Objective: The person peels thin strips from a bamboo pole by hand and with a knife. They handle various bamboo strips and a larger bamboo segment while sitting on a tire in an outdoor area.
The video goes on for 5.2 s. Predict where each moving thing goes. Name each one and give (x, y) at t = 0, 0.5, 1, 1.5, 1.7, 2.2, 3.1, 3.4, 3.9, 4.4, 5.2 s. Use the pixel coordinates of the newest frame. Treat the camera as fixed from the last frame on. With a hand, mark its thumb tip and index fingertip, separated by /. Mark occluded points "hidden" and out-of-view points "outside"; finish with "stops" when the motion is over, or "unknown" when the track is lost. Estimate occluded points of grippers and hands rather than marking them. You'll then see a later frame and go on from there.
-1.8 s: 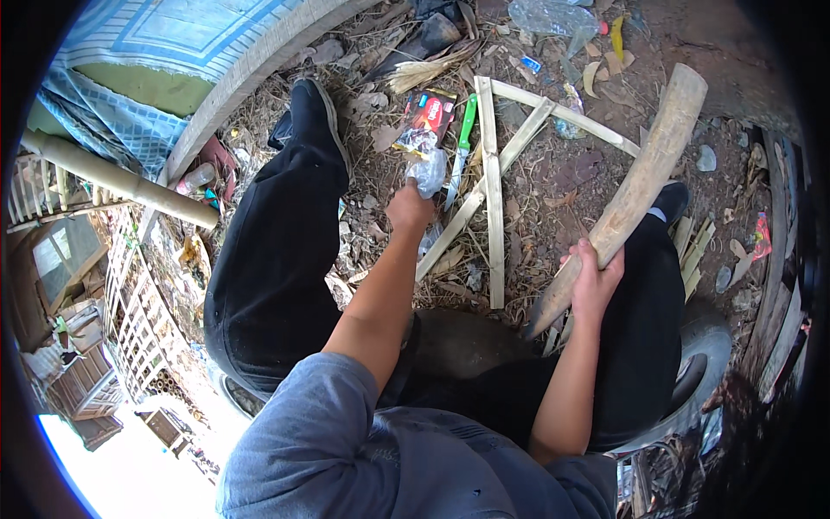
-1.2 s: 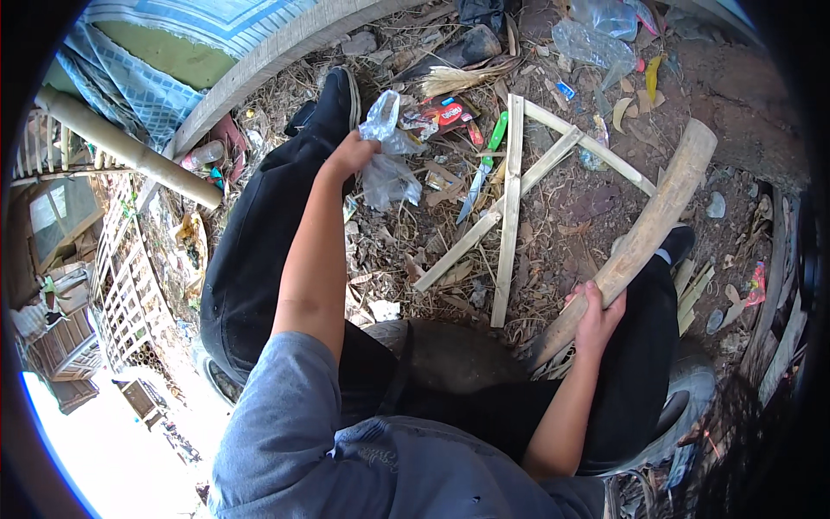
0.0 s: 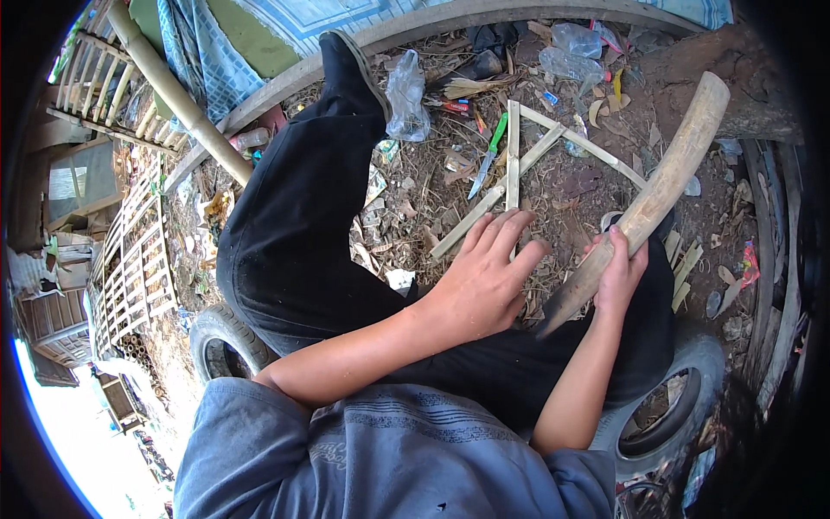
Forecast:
thick bamboo segment: (645, 210) (651, 225) (611, 207) (606, 198) (611, 189) (607, 186) (589, 183) (576, 175) (578, 179) (576, 180) (570, 190)
left hand: (506, 284)/(544, 244) (518, 322)/(550, 287) (531, 244)/(544, 208) (551, 158)/(549, 135) (551, 156)/(551, 130) (551, 157)/(552, 134) (557, 154)/(552, 140) (559, 149)/(554, 140) stops
right hand: (615, 224)/(617, 222) (616, 244)/(619, 240) (578, 229)/(587, 224) (574, 213)/(581, 213) (582, 200)/(589, 202) (581, 196)/(586, 197) (563, 199)/(573, 200) (554, 196)/(566, 197) (556, 198)/(566, 199) (556, 198)/(567, 200) (550, 206)/(562, 208)

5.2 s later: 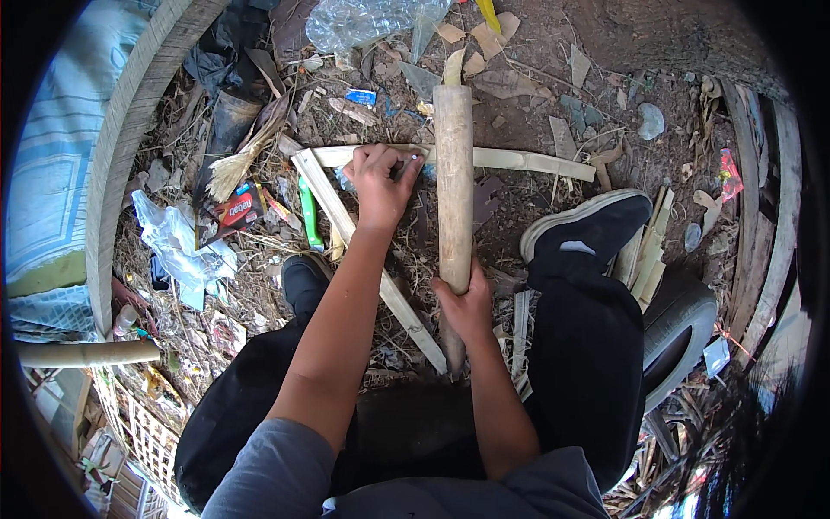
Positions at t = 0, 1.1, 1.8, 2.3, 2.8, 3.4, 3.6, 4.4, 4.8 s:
thick bamboo segment: (455, 227) (434, 257) (441, 259) (429, 262) (416, 267) stops
left hand: (420, 162)/(408, 162) (418, 167)/(408, 155) (410, 164)/(397, 155) (403, 163)/(387, 157) (402, 165)/(389, 156) (401, 167)/(385, 153) (401, 175)/(389, 150) stops
right hand: (432, 278)/(453, 262) (408, 315)/(421, 297) (410, 314)/(422, 294) (403, 318)/(415, 297) (393, 318)/(405, 298) stops

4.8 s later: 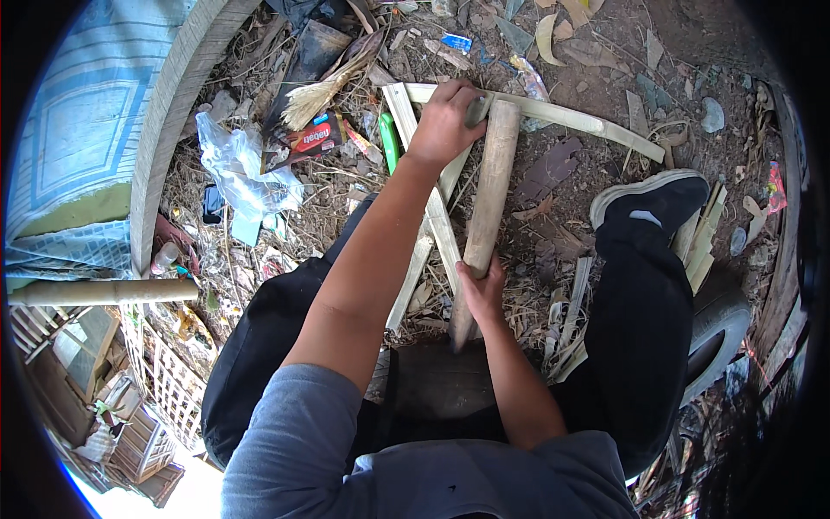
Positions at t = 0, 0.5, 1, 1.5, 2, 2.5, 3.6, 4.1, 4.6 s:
thick bamboo segment: (485, 221) (495, 220) (518, 216) (535, 166) (502, 137) (505, 139) (501, 143) (530, 156) (524, 153)
left hand: (479, 122)/(481, 94) (487, 124)/(478, 95) (485, 124)/(475, 100) (479, 124)/(473, 96) (474, 110)/(471, 99) (481, 111)/(476, 102) stops
right hand: (458, 263)/(473, 244) (466, 265)/(478, 247) (480, 256)/(495, 244) (496, 216)/(515, 203) (493, 185)/(516, 180) (502, 191)/(528, 185) (501, 197)/(523, 183) (517, 215)/(539, 200) (511, 203)/(534, 193)

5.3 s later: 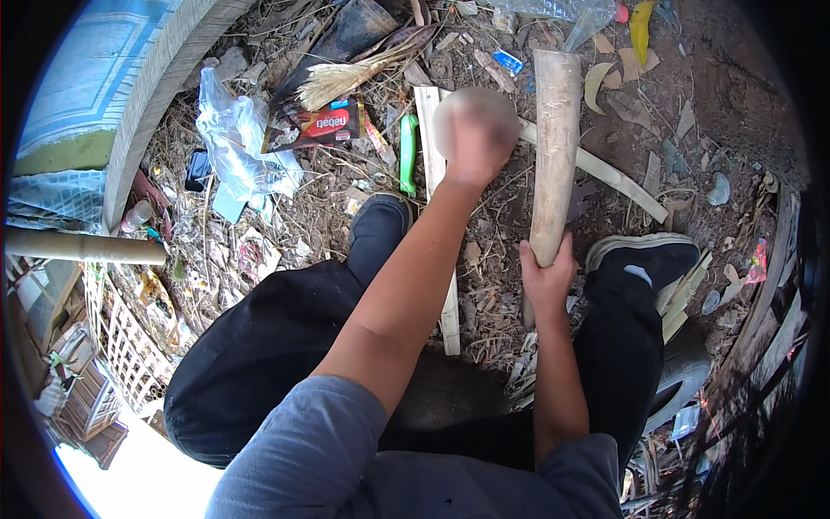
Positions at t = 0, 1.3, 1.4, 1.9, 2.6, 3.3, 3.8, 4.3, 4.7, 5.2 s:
thick bamboo segment: (551, 192) (547, 195) (546, 195) (549, 192) (545, 196) (543, 203) (538, 199) (524, 195) (537, 199) (561, 211)
right hand: (522, 240)/(545, 230) (521, 245)/(543, 235) (521, 245)/(542, 235) (524, 243)/(542, 234) (524, 245)/(544, 239) (521, 254)/(544, 242) (520, 252)/(541, 239) (514, 252)/(536, 239) (516, 254)/(537, 243) (531, 254)/(548, 246)

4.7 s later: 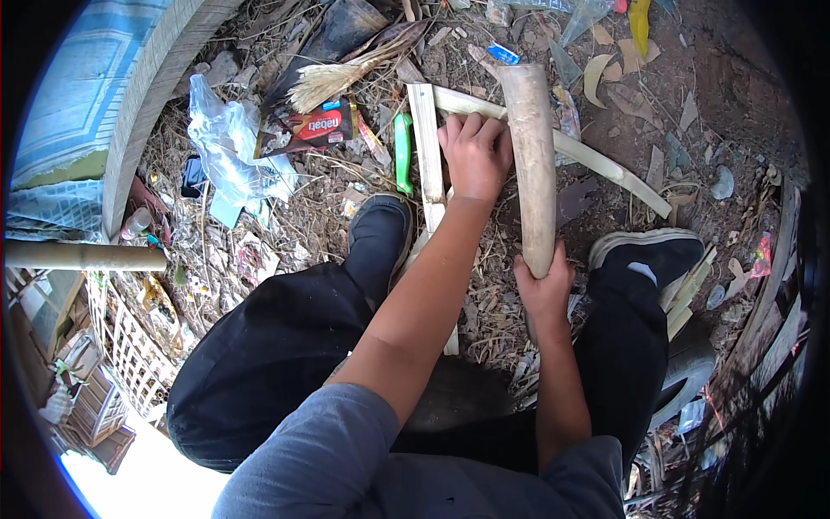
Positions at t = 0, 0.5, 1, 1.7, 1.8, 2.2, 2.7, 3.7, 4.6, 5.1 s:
thick bamboo segment: (538, 197) (564, 209) (561, 204) (530, 190) (534, 189) (542, 196) (542, 203) (542, 202) (558, 200) (530, 193)
right hand: (517, 255)/(539, 243) (533, 254)/(551, 246) (535, 251)/(553, 245) (514, 245)/(536, 238) (515, 245)/(537, 237) (519, 253)/(541, 238) (513, 261)/(538, 244) (523, 249)/(544, 243) (531, 248)/(551, 242) (513, 245)/(536, 239)

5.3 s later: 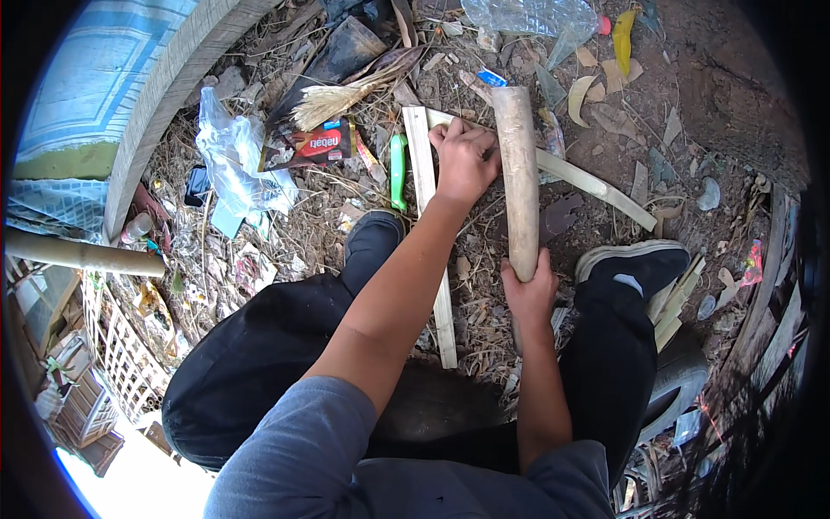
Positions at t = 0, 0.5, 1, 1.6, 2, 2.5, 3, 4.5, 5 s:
thick bamboo segment: (523, 210) (548, 219) (527, 213) (546, 217) (536, 215) (539, 212) (545, 209) (550, 194) (587, 209)
left hand: (495, 152)/(493, 149) (502, 153)/(500, 147) (506, 147)/(501, 143) (507, 149)/(505, 142) (504, 148)/(498, 145) (510, 151)/(503, 137) (515, 159)/(505, 135) (517, 154)/(508, 131) (508, 159)/(508, 134)
right hand: (503, 263)/(527, 256) (512, 270)/(535, 257) (513, 269)/(540, 253) (515, 270)/(542, 257) (520, 267)/(547, 253) (518, 263)/(543, 251) (526, 265)/(553, 250) (530, 246)/(558, 233) (556, 250)/(580, 244)

